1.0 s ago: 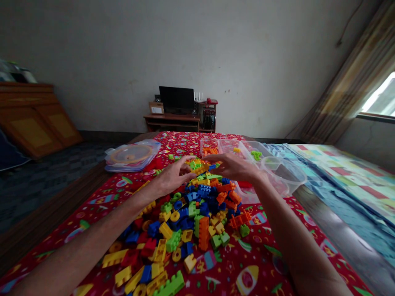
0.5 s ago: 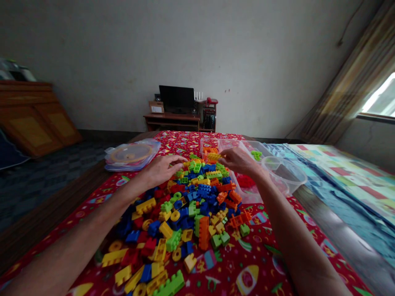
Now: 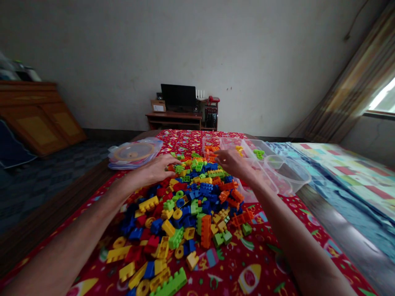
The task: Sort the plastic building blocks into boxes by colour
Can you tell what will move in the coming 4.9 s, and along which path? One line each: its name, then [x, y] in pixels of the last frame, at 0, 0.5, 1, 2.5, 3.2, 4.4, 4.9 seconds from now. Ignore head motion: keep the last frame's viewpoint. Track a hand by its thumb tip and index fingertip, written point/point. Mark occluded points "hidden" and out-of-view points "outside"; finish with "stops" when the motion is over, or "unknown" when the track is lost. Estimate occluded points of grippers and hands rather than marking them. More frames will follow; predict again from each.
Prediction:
long orange block: hidden hidden [178, 171] [194, 162] [232, 151] hidden hidden
left hand: [175, 173]/[182, 167] [180, 173]/[185, 165] [182, 163]/[184, 165] [196, 165]/[191, 160] [182, 170]/[185, 169] [184, 177]/[188, 178] [187, 176]/[192, 169]
right hand: [217, 159]/[214, 161] [191, 190]/[176, 192] [192, 186]/[186, 183] [196, 169]/[200, 172] [233, 153]/[239, 161] [209, 179]/[202, 178] [209, 176]/[201, 173]

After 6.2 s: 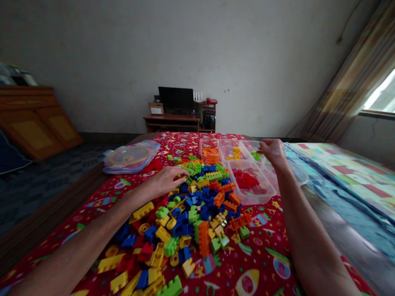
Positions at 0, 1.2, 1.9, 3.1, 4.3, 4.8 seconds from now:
bunch of green blocks: hidden [196, 167] [193, 165] hidden [257, 154] [257, 154]
left hand: [186, 178]/[190, 179] [193, 184]/[191, 165] [190, 168]/[194, 163] [189, 160]/[194, 161] [183, 163]/[188, 160] [195, 175]/[198, 162]
right hand: [260, 143]/[258, 145] [210, 171]/[211, 176] [204, 169]/[197, 167] unknown

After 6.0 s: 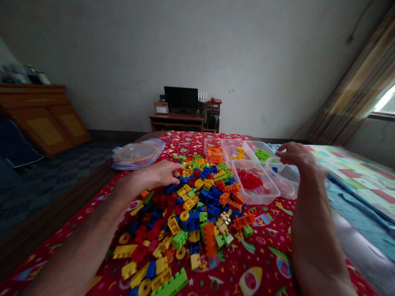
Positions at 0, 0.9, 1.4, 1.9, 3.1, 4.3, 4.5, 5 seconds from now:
bunch of blue blocks: hidden [197, 159] [259, 137] [276, 171] hidden hidden hidden hidden
bunch of yellow blocks: hidden hidden hidden hidden hidden [188, 162] [196, 162] [194, 166]
left hand: [177, 181]/[186, 171] [196, 161]/[195, 154] [187, 182]/[192, 174] [188, 176]/[192, 174] [188, 177]/[195, 170] [193, 167]/[195, 160] [199, 167]/[199, 159] [195, 167]/[199, 162]
right hand: [277, 152]/[275, 154] [197, 166]/[199, 166] [257, 144]/[258, 145] [280, 152]/[282, 154] [288, 153]/[282, 156] [204, 168]/[198, 161] [195, 169]/[194, 167] [206, 168]/[196, 154]

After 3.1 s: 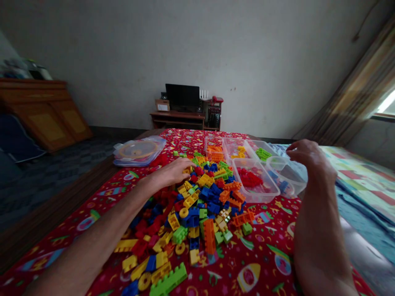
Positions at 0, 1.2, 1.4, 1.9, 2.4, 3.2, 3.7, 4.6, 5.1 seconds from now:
bunch of yellow blocks: hidden [188, 160] [196, 160] [194, 164] [188, 162] [199, 164] [240, 153] [240, 153] hidden
left hand: [188, 174]/[195, 168] [193, 165]/[195, 157] [199, 165]/[199, 157] [195, 165]/[200, 160] [203, 166]/[200, 160] [192, 150]/[200, 153] [194, 155]/[197, 155] [200, 175]/[201, 176] [202, 161]/[200, 159]
right hand: [288, 153]/[282, 155] [204, 166]/[198, 159] [195, 167]/[194, 165] [206, 166]/[196, 152] [206, 161]/[198, 145] [197, 169]/[192, 159] [235, 141]/[235, 139] [211, 175]/[203, 174] [201, 167]/[196, 159]

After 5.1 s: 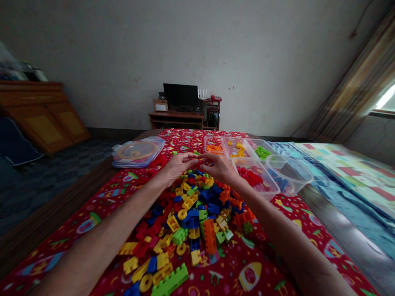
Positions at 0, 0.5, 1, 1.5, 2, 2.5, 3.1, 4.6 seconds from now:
bunch of red blocks: [199, 163] [206, 159] [202, 164] [244, 152] [252, 174] hidden hidden hidden
left hand: [202, 161]/[199, 159] [199, 155]/[195, 155] [201, 165]/[204, 155] [196, 176]/[198, 173] [192, 174]/[197, 171] [200, 167]/[201, 160] [202, 162]/[203, 159] [191, 178]/[186, 166]
right hand: [201, 166]/[196, 159] [204, 164]/[199, 161] [198, 170]/[194, 164] [248, 158]/[241, 157] [208, 177]/[202, 176] [206, 167]/[200, 166] [225, 158]/[220, 158] [193, 185]/[185, 179]

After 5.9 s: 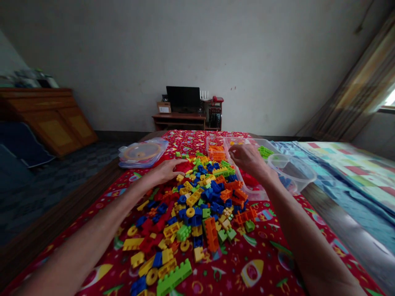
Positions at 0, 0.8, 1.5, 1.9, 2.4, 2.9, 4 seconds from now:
red building blocks: [183, 167] [192, 161] [206, 161] [236, 153] hidden hidden hidden
left hand: [185, 174]/[188, 161] [200, 166]/[201, 157] [202, 163]/[205, 159] [200, 162]/[200, 158] [205, 164]/[203, 158] [181, 163]/[183, 159] [191, 167]/[192, 160]
right hand: [233, 154]/[229, 155] [204, 171]/[202, 168] [204, 166]/[201, 160] [234, 155]/[232, 155] [217, 158]/[213, 154] [239, 156]/[238, 157] [224, 164]/[224, 168]

